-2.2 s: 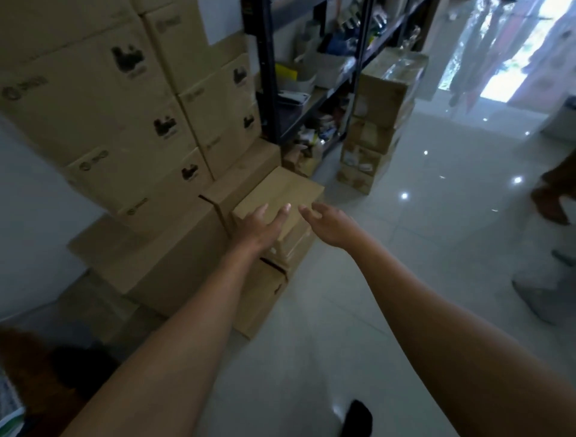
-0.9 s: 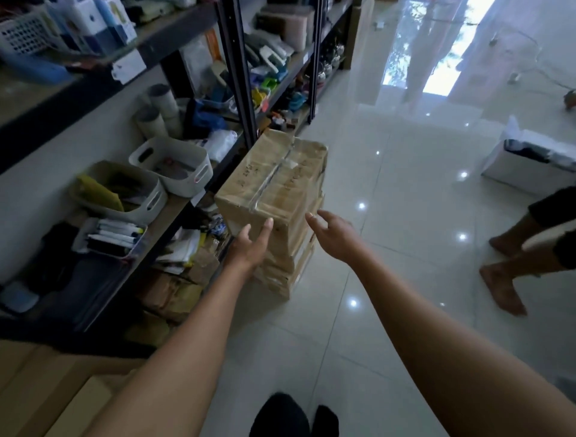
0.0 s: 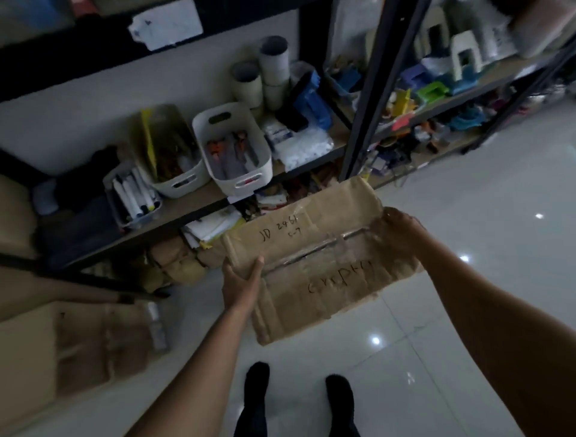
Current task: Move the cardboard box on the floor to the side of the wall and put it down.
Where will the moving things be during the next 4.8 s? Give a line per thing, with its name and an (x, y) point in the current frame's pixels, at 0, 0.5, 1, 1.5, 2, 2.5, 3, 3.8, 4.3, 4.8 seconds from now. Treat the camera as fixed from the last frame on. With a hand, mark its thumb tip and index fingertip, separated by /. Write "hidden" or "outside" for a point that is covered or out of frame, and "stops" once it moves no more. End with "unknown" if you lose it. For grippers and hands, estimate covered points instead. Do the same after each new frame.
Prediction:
taped cardboard box marked "empty": (320, 259) (292, 255) (66, 423) outside outside outside outside outside stops
left hand: (261, 255)/(233, 256) (224, 266)/(210, 271) outside outside outside outside outside outside outside outside
right hand: (375, 218)/(380, 214) (345, 222)/(352, 213) (99, 373)/(140, 325) outside outside outside outside outside outside outside

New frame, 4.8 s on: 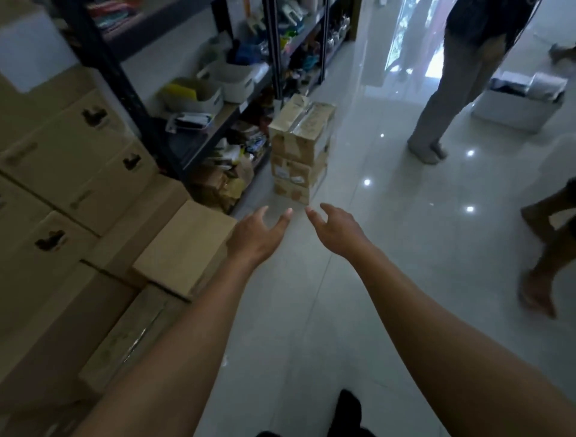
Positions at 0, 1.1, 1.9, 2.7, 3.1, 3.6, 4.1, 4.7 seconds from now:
cardboard box with long handwritten number: (302, 128) (301, 133) (294, 150) (279, 136) (276, 196) (199, 313) (90, 359) (122, 328)
left hand: (290, 209)/(266, 205) (296, 83)/(285, 101) (288, 121)/(286, 134) (296, 101)/(292, 120) (309, 182)/(310, 199) (173, 366)/(184, 380) outside/(14, 433) (59, 368)/(58, 371)
right hand: (307, 207)/(320, 202) (330, 64)/(335, 70) (308, 98)/(307, 107) (294, 62)/(285, 75) (275, 117)/(266, 132) (189, 234)/(190, 243) (88, 290)/(103, 290) (127, 282)/(140, 281)

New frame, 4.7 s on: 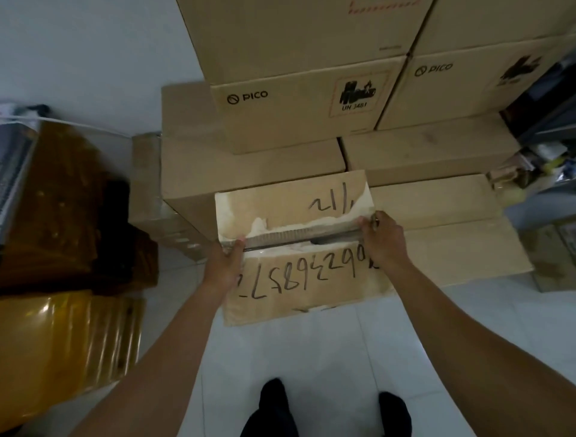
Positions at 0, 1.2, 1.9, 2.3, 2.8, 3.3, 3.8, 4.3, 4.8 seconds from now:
cardboard box with long handwritten number: (301, 245) (307, 256) stops
left hand: (242, 236)/(236, 232) (446, 204)/(340, 160) outside outside outside outside outside outside outside
right hand: (363, 217)/(368, 226) (465, 222)/(443, 210) outside outside outside outside outside outside outside

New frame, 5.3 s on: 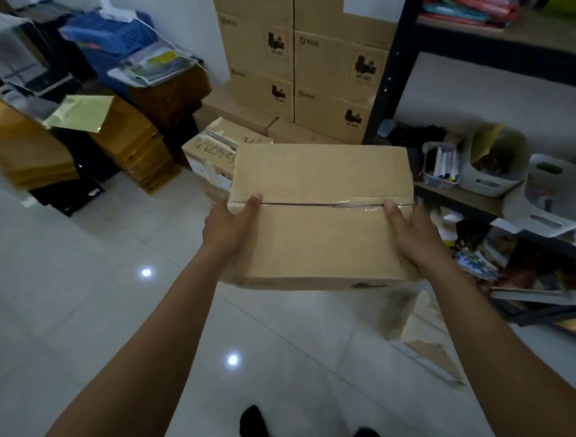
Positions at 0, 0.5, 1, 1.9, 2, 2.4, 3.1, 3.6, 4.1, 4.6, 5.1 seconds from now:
plain-topped taped cardboard box: (322, 216) (290, 174) (294, 161) (290, 159) (286, 154) (292, 159) stops
cardboard box with torn, peeled top: (428, 338) (428, 338) (428, 338) (428, 338) (428, 338) (428, 338) (428, 338) (428, 338) (428, 338) (445, 338) (458, 329)
left hand: (256, 189)/(242, 200) (248, 141)/(241, 149) (263, 127)/(262, 128) (261, 124)/(257, 123) (259, 117)/(253, 117) (249, 103)/(243, 105) (324, 199)/(327, 192) (444, 317)/(427, 298) (470, 321)/(448, 305) (435, 319)/(411, 302) (443, 306)/(421, 295)
right hand: (390, 197)/(399, 199) (330, 162)/(342, 174) (321, 154)/(335, 165) (310, 148)/(331, 149) (302, 135)/(321, 137) (269, 111)/(287, 118) (336, 219)/(357, 230) (476, 355)/(486, 377) (531, 362)/(534, 375) (484, 350)/(493, 358) (500, 342)/(503, 348)

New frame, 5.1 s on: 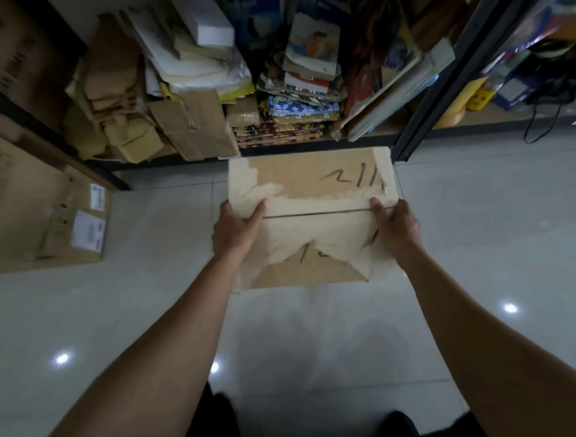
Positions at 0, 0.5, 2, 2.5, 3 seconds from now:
cardboard box with torn, peeled top: (312, 219) hidden hidden hidden outside

